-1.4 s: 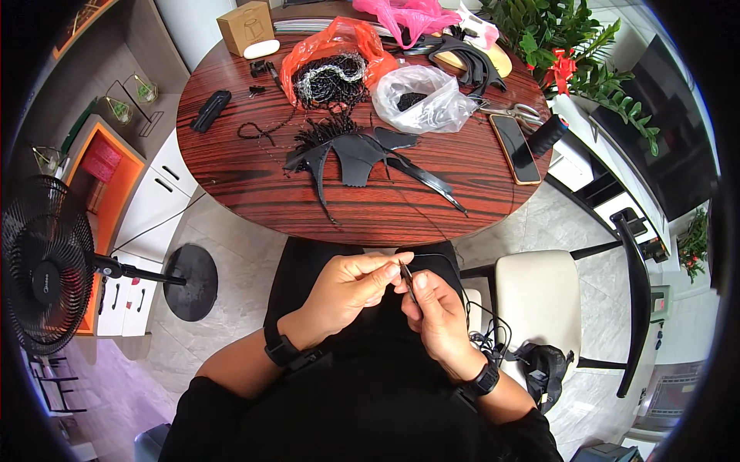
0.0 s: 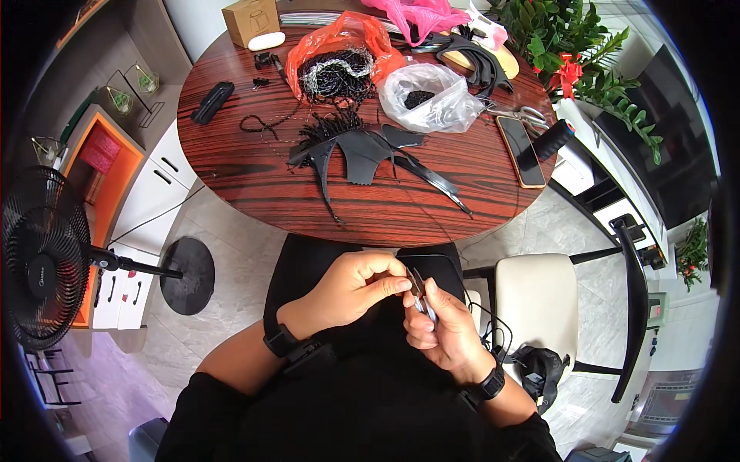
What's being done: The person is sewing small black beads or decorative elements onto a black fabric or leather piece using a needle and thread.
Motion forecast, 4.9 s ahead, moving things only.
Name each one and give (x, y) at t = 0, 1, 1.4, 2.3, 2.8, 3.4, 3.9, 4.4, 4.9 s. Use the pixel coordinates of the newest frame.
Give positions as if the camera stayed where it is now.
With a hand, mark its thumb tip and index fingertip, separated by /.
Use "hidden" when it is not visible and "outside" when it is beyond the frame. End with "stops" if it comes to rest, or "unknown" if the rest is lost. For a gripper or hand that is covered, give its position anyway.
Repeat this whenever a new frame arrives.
white-handled thread snips: (421, 296) (421, 299) (420, 299) (486, 174) (469, 176) stops
left hand: (409, 283)/(409, 289) (405, 286)/(403, 286) (403, 288)/(400, 289) (311, 317)/(322, 316) (278, 326)/(283, 327) (232, 300)/(238, 315) (237, 302)/(238, 317) (271, 256)/(269, 240) (323, 166)/(324, 159)
right hand: (434, 279)/(410, 302) (436, 281)/(409, 307) (433, 284)/(408, 308) (481, 177)/(487, 163) (498, 128)/(500, 123) (544, 98)/(541, 106) (687, 163)/(681, 150) (703, 253)/(696, 216) (361, 178)/(368, 181)

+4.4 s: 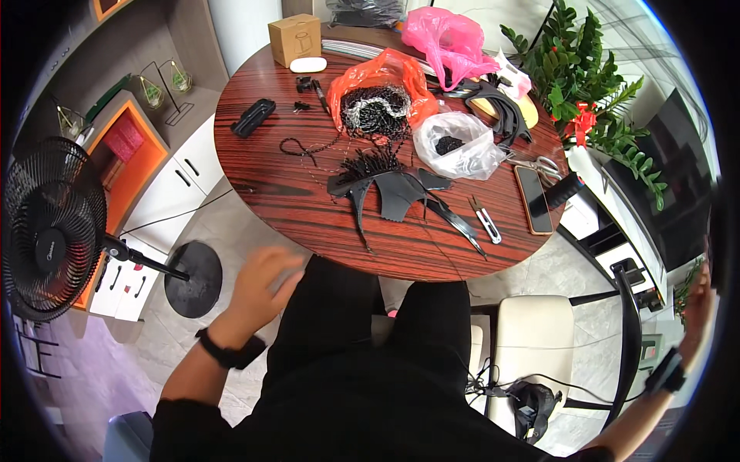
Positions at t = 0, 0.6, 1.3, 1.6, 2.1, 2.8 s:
black beaded leather piece: (395, 189) (392, 187) (382, 185) (380, 187) (384, 183) (395, 227)
sewing needle with black thread: hidden (387, 211) (454, 137) (446, 202) (432, 275) (426, 266)
left hand: (300, 277)/(300, 261) (358, 199)/(360, 193) (388, 208)/(395, 217) (403, 229)/(420, 244) (383, 205)/(368, 211) (408, 237)/(394, 267)
right hand: (689, 293)/(685, 260) (393, 215)/(397, 219) (452, 145)/(459, 172) (413, 287)/(419, 301) (423, 293)/(420, 298) (434, 277)/(444, 254)

